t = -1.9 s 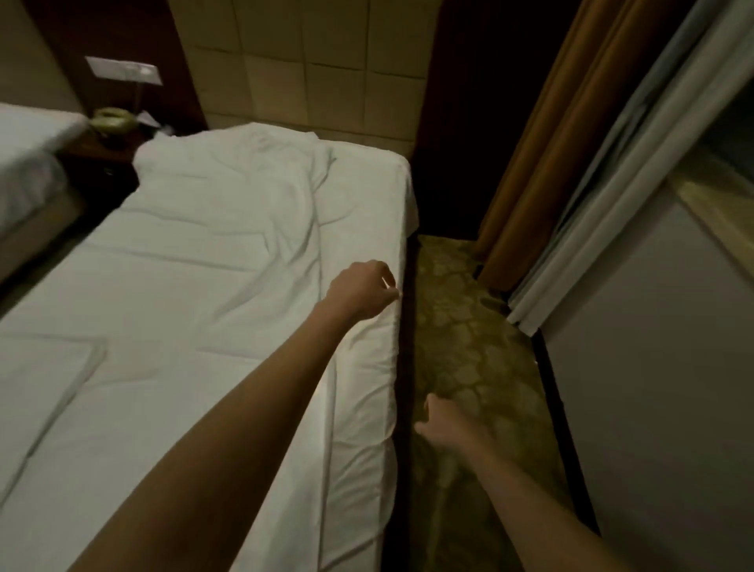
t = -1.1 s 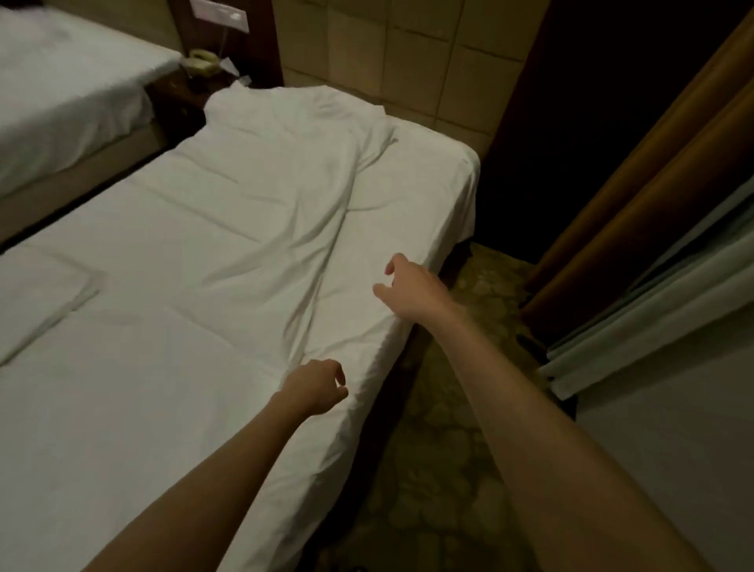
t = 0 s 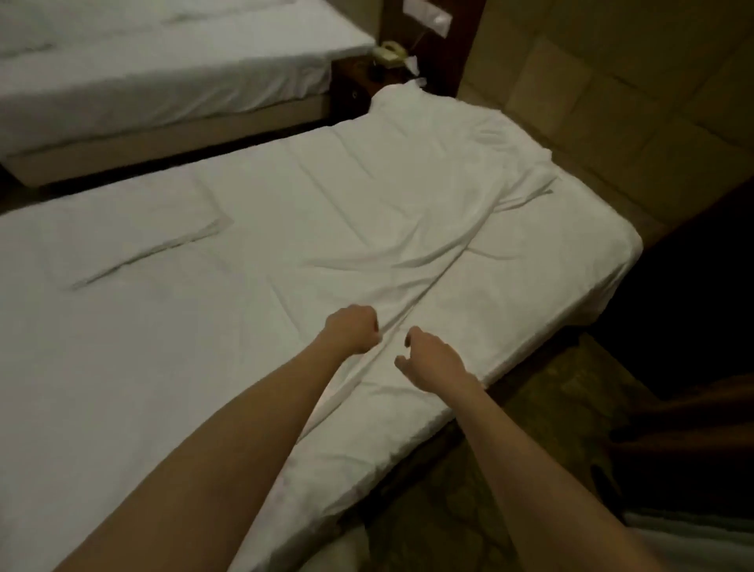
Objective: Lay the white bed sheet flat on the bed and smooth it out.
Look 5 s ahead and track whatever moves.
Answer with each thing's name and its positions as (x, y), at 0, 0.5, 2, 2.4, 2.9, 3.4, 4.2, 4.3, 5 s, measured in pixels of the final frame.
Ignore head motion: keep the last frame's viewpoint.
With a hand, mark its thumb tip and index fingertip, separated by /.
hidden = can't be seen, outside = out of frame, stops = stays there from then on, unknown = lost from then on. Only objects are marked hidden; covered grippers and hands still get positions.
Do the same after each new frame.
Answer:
white bed sheet: (336, 289) (336, 289) (382, 307) (382, 311) (387, 315) (376, 313) (303, 359) (306, 354) (375, 312)
left hand: (377, 333)/(372, 330) (330, 343)/(329, 349) (364, 398)/(359, 395) (381, 403)/(374, 400) (331, 420)/(335, 416) (252, 476)/(260, 471) outside outside (282, 449)/(291, 464)
right hand: (396, 353)/(408, 338) (361, 351)/(369, 354) (417, 372)/(416, 362) (427, 363)/(430, 355) (438, 354)/(439, 352) (319, 426)/(322, 429) (270, 481)/(274, 481) (280, 471)/(288, 471) (287, 355)/(284, 357)

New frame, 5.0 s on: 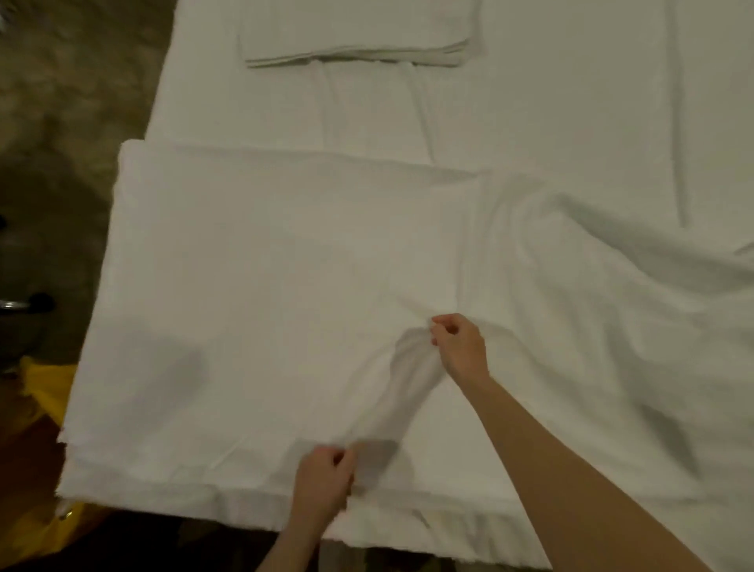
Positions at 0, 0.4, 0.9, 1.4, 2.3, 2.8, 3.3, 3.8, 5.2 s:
white bed sheet: (613, 354) (657, 345) (647, 335) (646, 329) (621, 320) (582, 315) (623, 314) (662, 346) (656, 351)
left hand: (353, 444)/(350, 484) (500, 276)/(483, 249) (529, 181)/(515, 169) (528, 171)/(517, 169) (397, 171)/(386, 163) (377, 157)/(365, 126) (421, 312)/(403, 279) (472, 471)/(463, 395) (492, 481)/(499, 454)
right hand: (434, 326)/(429, 322) (508, 254)/(507, 227) (589, 192)/(601, 209) (578, 168)/(594, 185) (535, 167)/(541, 169) (465, 160)/(470, 136) (433, 292)/(441, 260) (510, 424)/(511, 382) (619, 500)/(600, 484)

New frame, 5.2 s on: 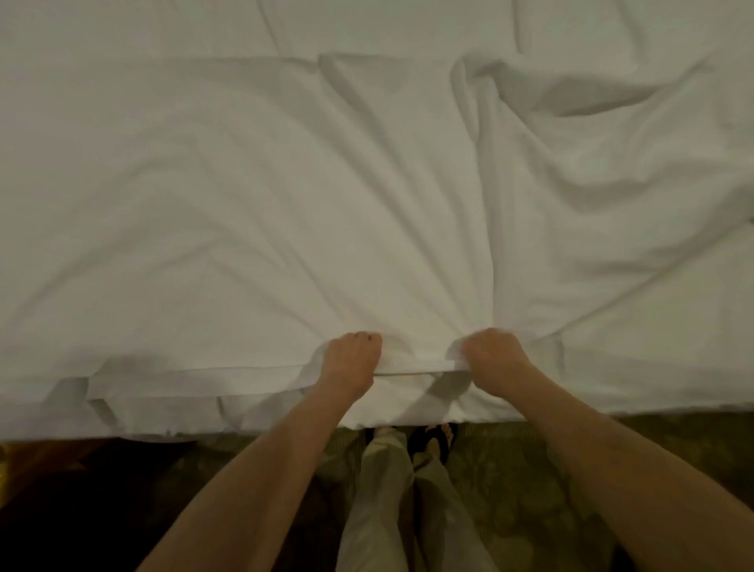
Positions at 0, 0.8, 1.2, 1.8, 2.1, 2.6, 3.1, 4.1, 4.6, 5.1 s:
white bed sheet: (495, 212) (526, 214) (556, 195) (565, 177) (574, 170) (577, 175) (637, 178) (648, 219) (615, 223) (581, 218)
left hand: (364, 356)/(373, 334) (518, 341)/(527, 318) (583, 339)/(577, 339) (570, 266)/(585, 260) (549, 286)/(569, 283) (657, 238)/(641, 235) (681, 273)/(696, 267) (733, 337)/(714, 343) (703, 334)/(675, 344) (632, 333)/(609, 335)
right hand: (477, 353)/(466, 346) (649, 292)/(646, 299) (655, 207)/(651, 206) (643, 191)/(636, 206) (702, 167)/(703, 163) (650, 198)/(636, 207) outside outside outside outside

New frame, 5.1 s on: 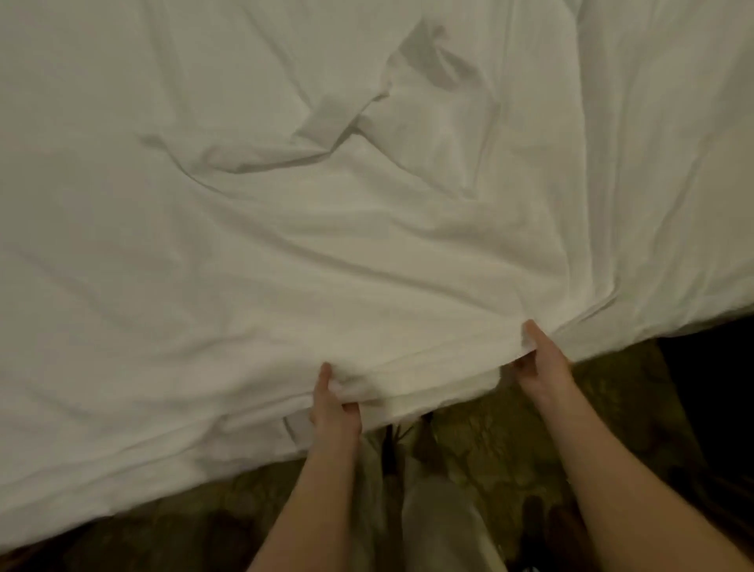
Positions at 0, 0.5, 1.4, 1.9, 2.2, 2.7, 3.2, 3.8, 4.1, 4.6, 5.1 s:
white bed sheet: (236, 271) (237, 271) (219, 258) (228, 245) (228, 238) (241, 237) (233, 237) (229, 240) (225, 237) (231, 242) (240, 242)
left hand: (333, 361)/(330, 362) (352, 412)/(351, 425) (166, 144)/(163, 140) (204, 131)/(195, 135) (231, 83)/(224, 92) (227, 69)/(228, 78) (202, 86)/(197, 87) (231, 182)/(215, 152) (273, 279)/(252, 252) (315, 402)/(292, 364) (432, 310)/(406, 265)
right hand: (514, 324)/(516, 329) (451, 411)/(460, 434) (325, 64)/(332, 80) (290, 97)/(304, 62) (290, 86)/(302, 75) (374, 11)/(387, 16) (325, 16)/(336, 4) (231, 170)/(228, 137) (276, 258)/(274, 219) (343, 378)/(338, 336) (456, 289)/(445, 247)

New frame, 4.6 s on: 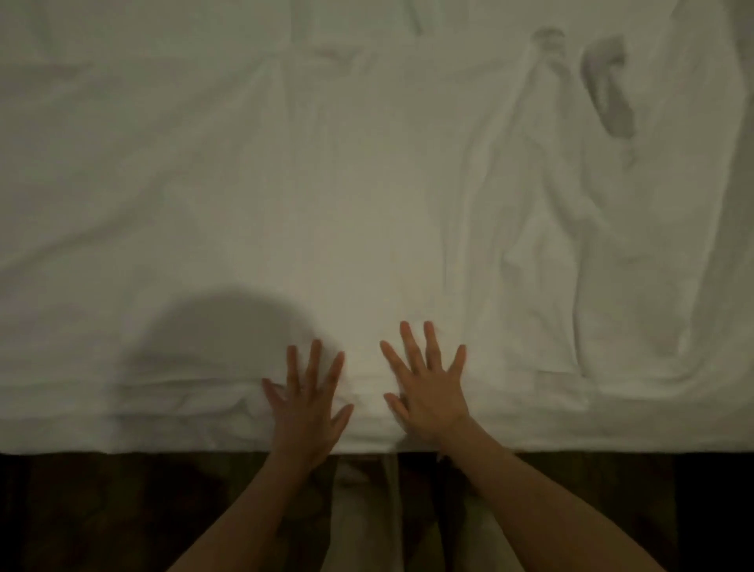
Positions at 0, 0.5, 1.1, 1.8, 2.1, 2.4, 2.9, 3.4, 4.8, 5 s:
white bed sheet: (312, 218) (335, 227) (352, 203) (473, 208) (500, 200) (456, 138) (412, 197) (509, 161) (406, 209) (361, 210)
left hand: (350, 408)/(334, 359) (505, 355)/(492, 301) (572, 229)/(545, 221) (593, 68)/(584, 68) outside (632, 107)/(628, 61) (619, 268)/(595, 222) outside/(713, 276) (590, 345)/(568, 315) (553, 377)/(534, 358)
right hand: (386, 392)/(389, 346) (531, 340)/(532, 292) (536, 328)/(525, 303) (607, 80)/(607, 52) outside (674, 58)/(683, 5) (645, 194)/(653, 155) outside (624, 312)/(626, 265) (622, 352)/(627, 306)

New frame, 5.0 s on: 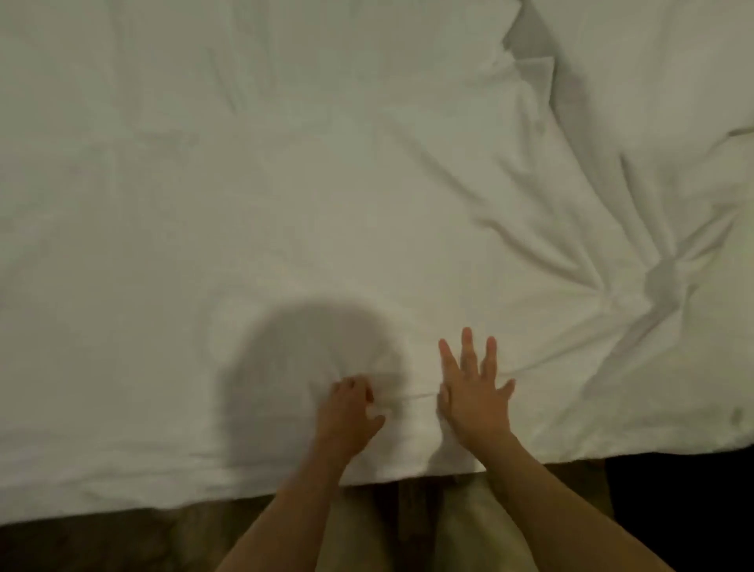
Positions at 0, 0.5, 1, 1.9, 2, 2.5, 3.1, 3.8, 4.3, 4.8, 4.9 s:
white bed sheet: (165, 289) (138, 298) (161, 301) (115, 336) (111, 327) (100, 310) (84, 316) (74, 332) outside outside outside
left hand: (382, 412)/(370, 395) (307, 419)/(313, 357) (359, 418)/(370, 410) (277, 378)/(262, 342) (267, 390)/(249, 354) (89, 447)/(70, 414) (33, 458)/(67, 452) outside/(9, 455) outside outside outside
right hand: (443, 382)/(445, 338) (398, 389)/(390, 361) (504, 380)/(487, 363) (381, 427)/(386, 384) (368, 403)/(375, 364) (171, 467)/(185, 459) (140, 449)/(162, 441) (105, 463)/(122, 455) outside outside outside

